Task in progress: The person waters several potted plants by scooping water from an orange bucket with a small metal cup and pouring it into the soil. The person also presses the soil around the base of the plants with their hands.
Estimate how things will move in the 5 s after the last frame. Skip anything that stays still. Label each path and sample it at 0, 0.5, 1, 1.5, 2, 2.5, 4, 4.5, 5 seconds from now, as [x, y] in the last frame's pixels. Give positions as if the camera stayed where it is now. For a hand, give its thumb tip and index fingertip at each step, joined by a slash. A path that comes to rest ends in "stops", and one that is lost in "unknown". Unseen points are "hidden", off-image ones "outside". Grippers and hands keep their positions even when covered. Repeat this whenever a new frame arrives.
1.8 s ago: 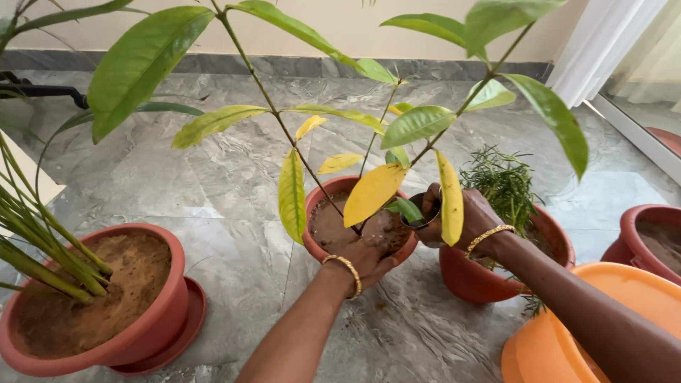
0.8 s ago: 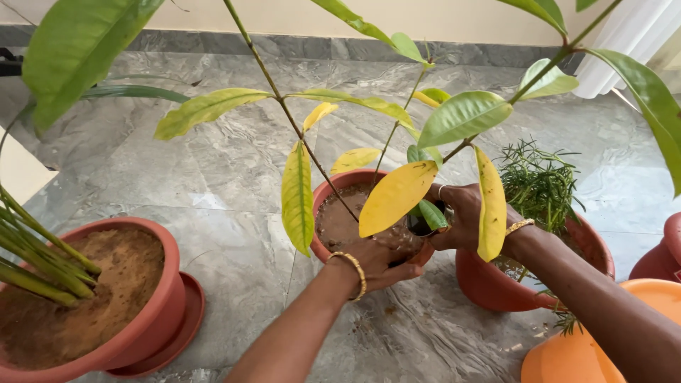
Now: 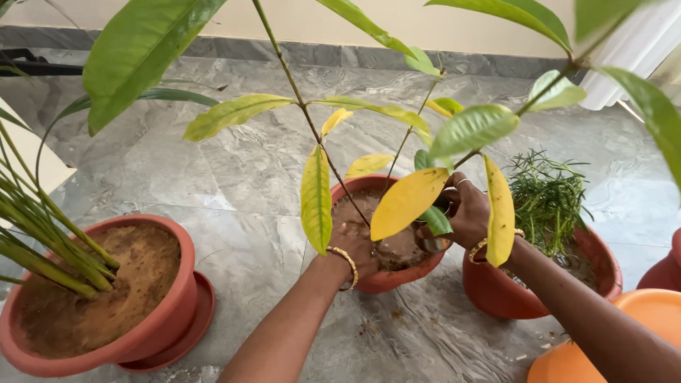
small metal cup: [433, 227] [437, 217] [442, 215] [444, 216] [450, 212] [439, 230] [458, 217] [458, 214] [463, 210]
left hand: [374, 255]/[367, 242] [367, 245]/[367, 239] [373, 235]/[379, 215] [374, 225]/[382, 205] [383, 246]/[390, 209] [378, 264]/[376, 260] [425, 251]/[429, 250] [434, 245]/[430, 237] [439, 232]/[432, 220]
right hand: [421, 229]/[437, 186] [423, 220]/[447, 171] [423, 225]/[439, 186] [423, 230]/[441, 184] [432, 225]/[443, 184] [431, 249]/[440, 201] [449, 241]/[461, 192] [450, 240]/[461, 192] [460, 235]/[467, 194]

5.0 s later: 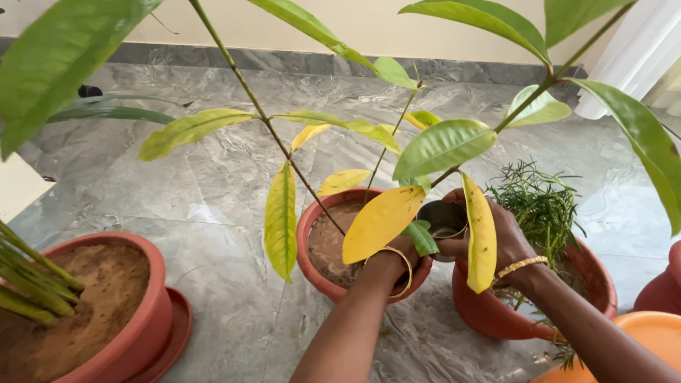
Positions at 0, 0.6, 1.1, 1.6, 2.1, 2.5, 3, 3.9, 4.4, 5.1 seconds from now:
small metal cup: [443, 224] [444, 227] [444, 240] [437, 246] [430, 229] [434, 232] [436, 227] [441, 221] [444, 218] [446, 225]
left hand: [422, 245]/[415, 232] [417, 260]/[417, 250] [369, 281]/[364, 281] [355, 272]/[353, 271] [344, 262]/[346, 244] [360, 249]/[371, 217] [367, 289]/[376, 286] [425, 257]/[406, 235] [419, 244]/[409, 224] [358, 278]/[368, 272]
right hand: [438, 252]/[447, 206] [441, 252]/[456, 207] [439, 264]/[452, 216] [427, 272]/[438, 218] [421, 251]/[435, 197] [425, 259]/[437, 204] [432, 257]/[444, 202] [438, 247]/[448, 199] [439, 246]/[458, 200] [441, 247]/[459, 206]

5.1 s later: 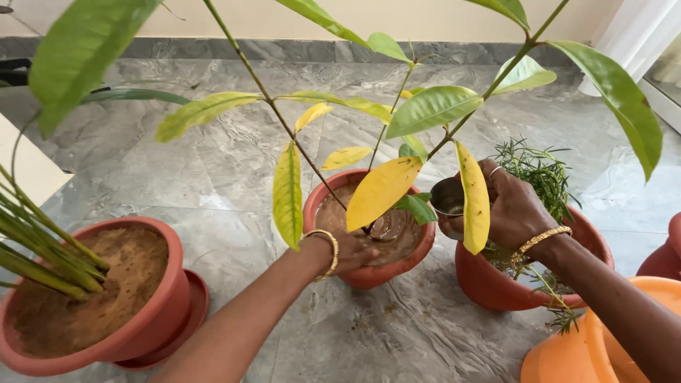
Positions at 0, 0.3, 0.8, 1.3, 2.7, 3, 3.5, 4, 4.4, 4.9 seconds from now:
small metal cup: [449, 203] [449, 203] [447, 202] [441, 206] [455, 217] [455, 215] [453, 214] [462, 212] [456, 209] [452, 214]
left hand: [366, 259]/[376, 254] [361, 244]/[371, 221] [369, 230]/[386, 201] [373, 224]/[382, 194] [420, 261]/[418, 248] [421, 254]/[431, 224] [436, 230]/[406, 218] [396, 285]/[403, 240] [378, 248]/[379, 211] [366, 246]/[376, 211]
right hand: [445, 224]/[463, 185] [444, 225]/[457, 181] [430, 219]/[439, 181] [428, 224]/[434, 186] [447, 242]/[457, 195] [453, 239]/[466, 188] [451, 233]/[470, 192] [456, 235]/[477, 188] [453, 231]/[471, 185] [447, 239]/[454, 191]

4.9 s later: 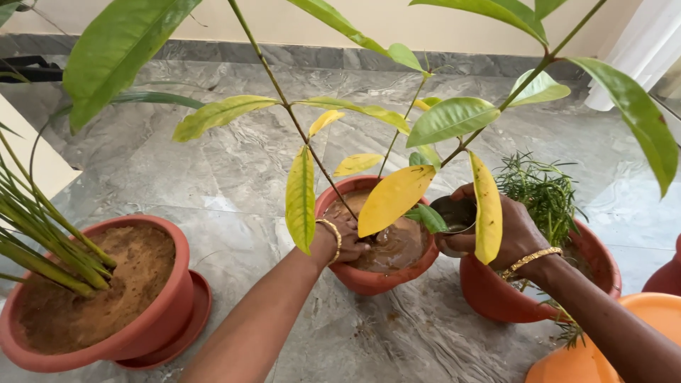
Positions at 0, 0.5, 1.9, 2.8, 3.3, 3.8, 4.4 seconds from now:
small metal cup: [453, 220] [449, 217] [456, 209] [458, 207] [459, 214] [461, 217] [451, 217]
left hand: [366, 250]/[377, 215] [369, 230]/[379, 201] [431, 244]/[429, 231] [423, 236]/[423, 230] [405, 261]/[395, 259] [385, 253]/[388, 213] [372, 253]/[372, 222]
right hand: [448, 244]/[456, 198] [441, 243]/[450, 196] [453, 230]/[470, 197] [454, 228]/[473, 188] [455, 236]/[476, 197] [456, 238]/[478, 197] [445, 240]/[457, 194]

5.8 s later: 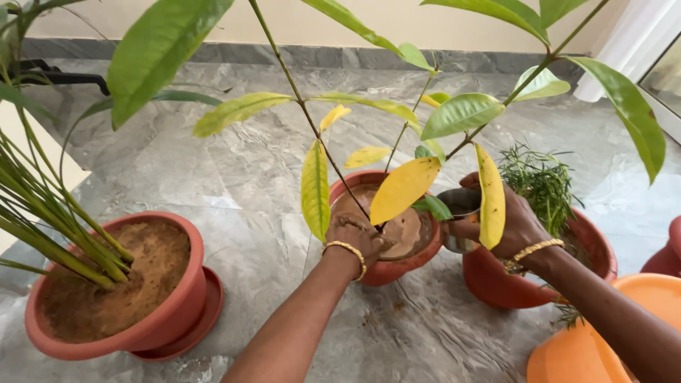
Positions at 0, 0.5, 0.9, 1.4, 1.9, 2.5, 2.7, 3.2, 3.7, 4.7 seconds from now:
small metal cup: [460, 216] [456, 211] [457, 205] [453, 207] [458, 217] [457, 215] [460, 217] [450, 228] [423, 214] [394, 218]
left hand: [381, 243]/[369, 232] [388, 239]/[363, 220] [373, 235]/[372, 230] [391, 220]/[392, 194] [380, 262]/[384, 259] [411, 260]/[403, 265] [413, 252]/[414, 252] [384, 249]/[380, 248] [394, 197]/[390, 199] [373, 202]/[374, 198]
right hand: [457, 229]/[467, 184] [449, 226]/[461, 180] [453, 220]/[460, 178] [445, 218]/[454, 179] [448, 232]/[459, 184] [453, 233]/[459, 182] [452, 234]/[463, 187] [446, 247]/[447, 190] [413, 215]/[435, 169] [375, 201]/[387, 178]

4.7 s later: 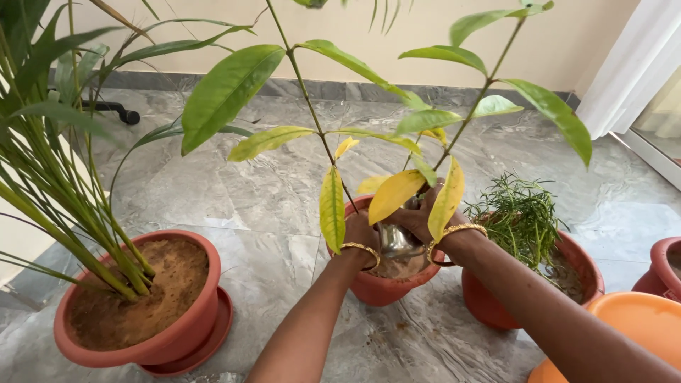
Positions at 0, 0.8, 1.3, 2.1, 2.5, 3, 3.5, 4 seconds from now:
small metal cup: [397, 234] [385, 224] [394, 220] [450, 238] [618, 271] outside outside outside
left hand: [376, 222]/[377, 218] [378, 214]/[371, 214] [382, 213]/[380, 208] [403, 213]/[394, 201] [562, 274]/[543, 266] [609, 335]/[583, 294] [602, 334]/[591, 301] [624, 343]/[599, 305]
right hand: [380, 218]/[390, 198] [373, 198]/[385, 188] [386, 198]/[392, 188] [446, 254]/[477, 189] [615, 286]/[659, 219] outside outside outside/[635, 379]

